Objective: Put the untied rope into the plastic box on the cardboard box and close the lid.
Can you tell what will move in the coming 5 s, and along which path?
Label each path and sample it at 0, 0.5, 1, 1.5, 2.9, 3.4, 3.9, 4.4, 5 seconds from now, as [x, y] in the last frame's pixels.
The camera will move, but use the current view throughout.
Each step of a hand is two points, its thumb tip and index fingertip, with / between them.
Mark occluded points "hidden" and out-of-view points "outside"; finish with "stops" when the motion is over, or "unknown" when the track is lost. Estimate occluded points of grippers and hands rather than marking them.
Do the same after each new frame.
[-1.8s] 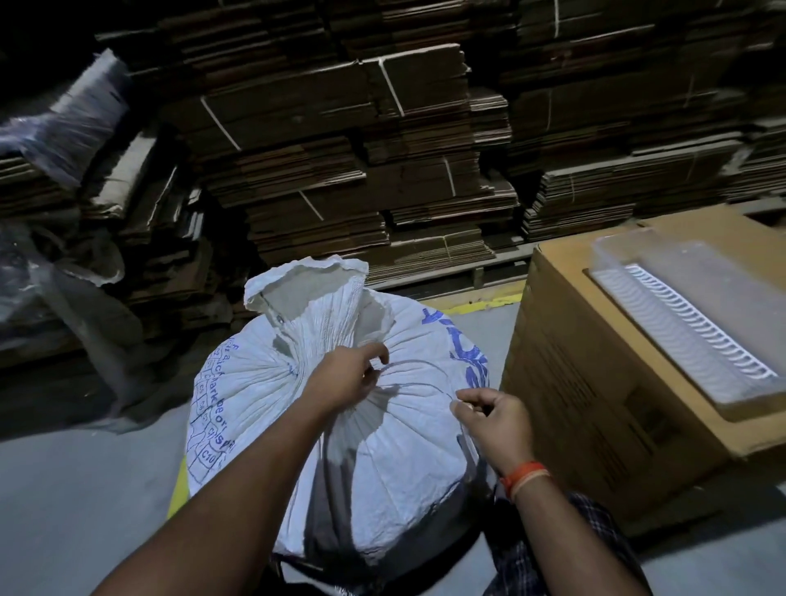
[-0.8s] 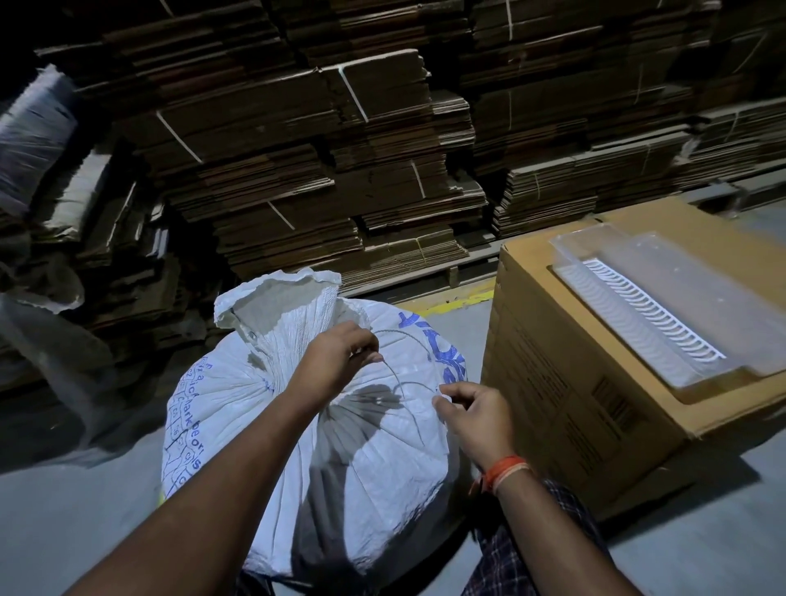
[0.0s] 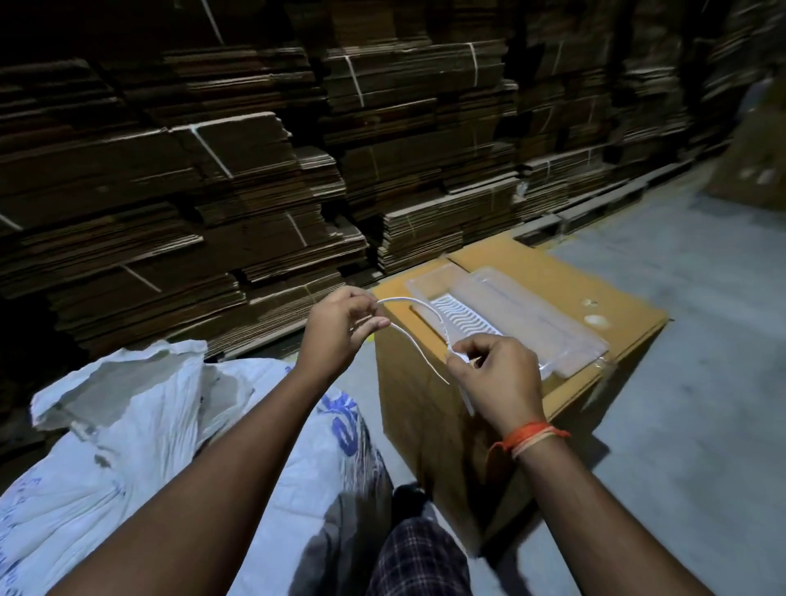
thin white rope: [424, 310] [488, 298] [495, 323] [501, 331] [501, 331] hidden hidden hidden hidden
translucent plastic lid: [531, 315] [531, 315] [531, 315] [528, 314] [536, 292] [493, 299] [480, 321] [483, 325] [486, 325]
left hand: [386, 322]/[381, 322] [466, 305]/[450, 299] [476, 292]/[462, 290] [500, 274]/[493, 271] [486, 205]/[482, 225] [426, 251]/[428, 247] [414, 266]/[415, 262] [408, 277]/[409, 273] [415, 273]/[418, 268]
right hand: [453, 355]/[454, 353] [507, 322]/[514, 323] [520, 316]/[526, 320] [577, 333]/[575, 335] [612, 321]/[617, 310] [536, 343]/[550, 326] [501, 374]/[514, 358] [524, 369]/[527, 362] [536, 358]/[539, 348]

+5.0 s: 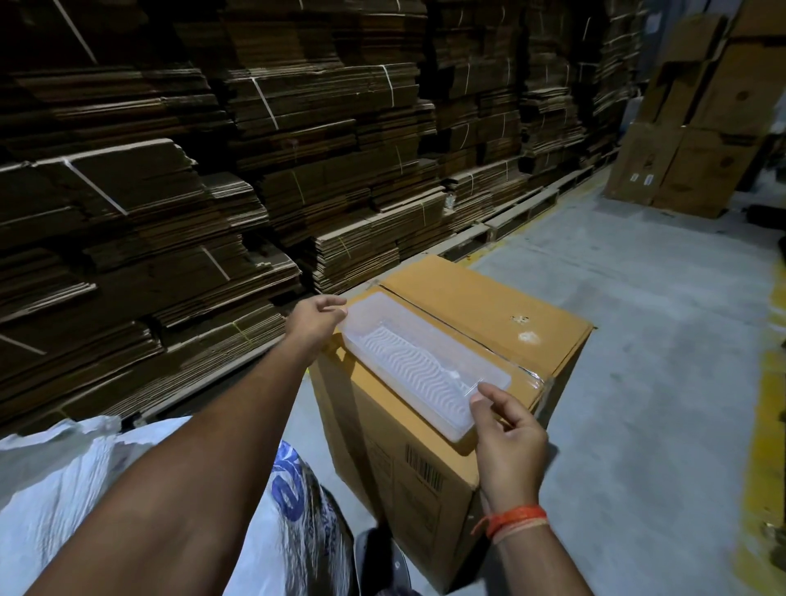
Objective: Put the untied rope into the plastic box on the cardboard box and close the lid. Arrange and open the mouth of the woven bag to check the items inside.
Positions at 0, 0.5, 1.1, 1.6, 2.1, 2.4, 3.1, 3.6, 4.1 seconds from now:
translucent plastic lid: [424, 356] [426, 357] [419, 358] [420, 341] stops
white woven bag with blue print: [172, 510] [172, 510] [172, 510] [172, 510] [172, 510] [172, 510] outside outside outside
left hand: [344, 310]/[347, 304] [373, 302]/[378, 297] [353, 305]/[354, 296] [210, 433]/[217, 424] outside outside outside/[19, 589] outside outside
right hand: [474, 397]/[476, 385] [492, 369]/[492, 357] [490, 378]/[492, 366] [367, 443]/[369, 424] outside/[88, 592] outside outside/[44, 568] [92, 584]/[87, 574] [87, 563]/[105, 541]

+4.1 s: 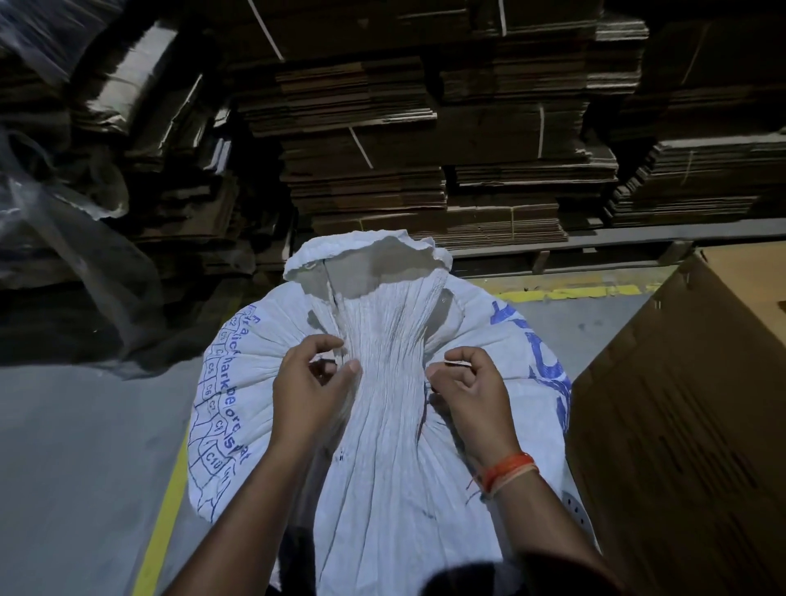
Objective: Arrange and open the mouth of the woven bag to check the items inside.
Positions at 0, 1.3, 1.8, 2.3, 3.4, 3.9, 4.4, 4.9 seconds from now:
white woven bag with blue print: [383, 412] [368, 378] [362, 379] [361, 384] [370, 480] [356, 495] [371, 436] [382, 447]
left hand: [354, 361]/[343, 346] [323, 248]/[335, 257] [320, 245]/[308, 227] [326, 257]/[322, 258] [229, 580]/[215, 523] [199, 453]/[196, 415] [323, 427]/[320, 353] [251, 453]/[272, 432]
right hand: [429, 371]/[441, 361] [385, 229]/[385, 222] [346, 228]/[370, 220] [359, 262]/[363, 251] outside/[412, 556] [373, 491]/[360, 496] [401, 403]/[383, 374] [512, 372]/[508, 365]

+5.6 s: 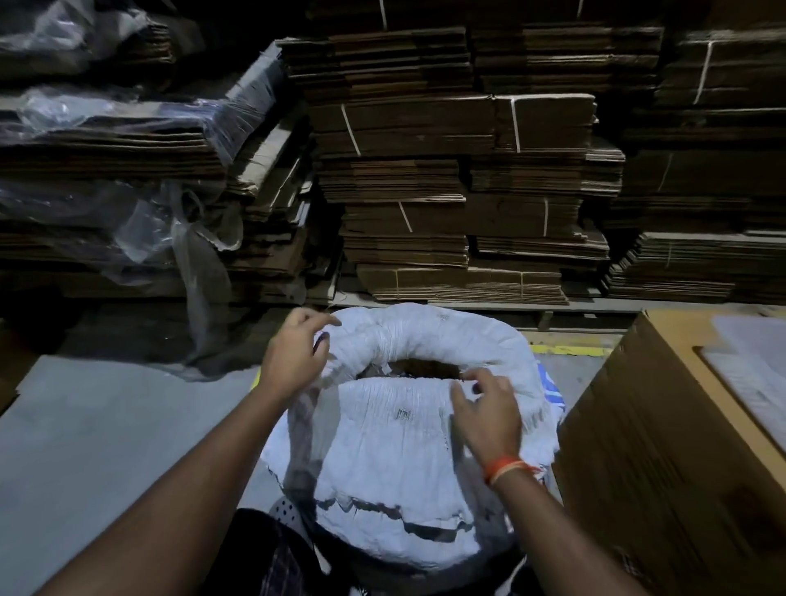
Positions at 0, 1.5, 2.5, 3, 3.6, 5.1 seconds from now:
left hand: [322, 337]/[337, 324] [339, 312]/[349, 311] [349, 324]/[357, 324] [352, 336]/[352, 330] [427, 445]/[421, 419] [405, 363]/[422, 358]
right hand: [455, 383]/[463, 378] [479, 501]/[492, 509] [467, 489]/[477, 496] [464, 481]/[474, 490] [466, 424]/[451, 392] [438, 419]/[450, 400]

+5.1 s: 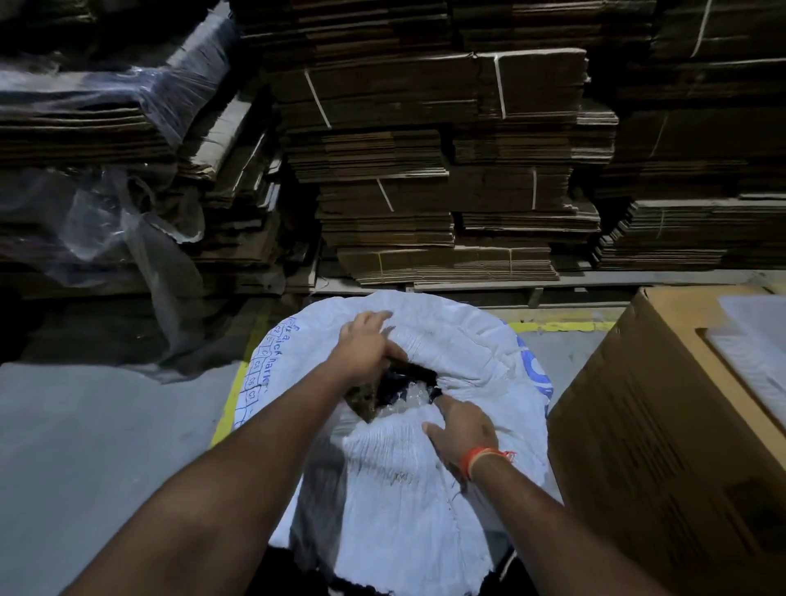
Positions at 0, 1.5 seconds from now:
left hand: [387, 361]/[406, 354] [335, 390]/[358, 350]
right hand: [426, 421]/[438, 397] [465, 390]/[449, 370]

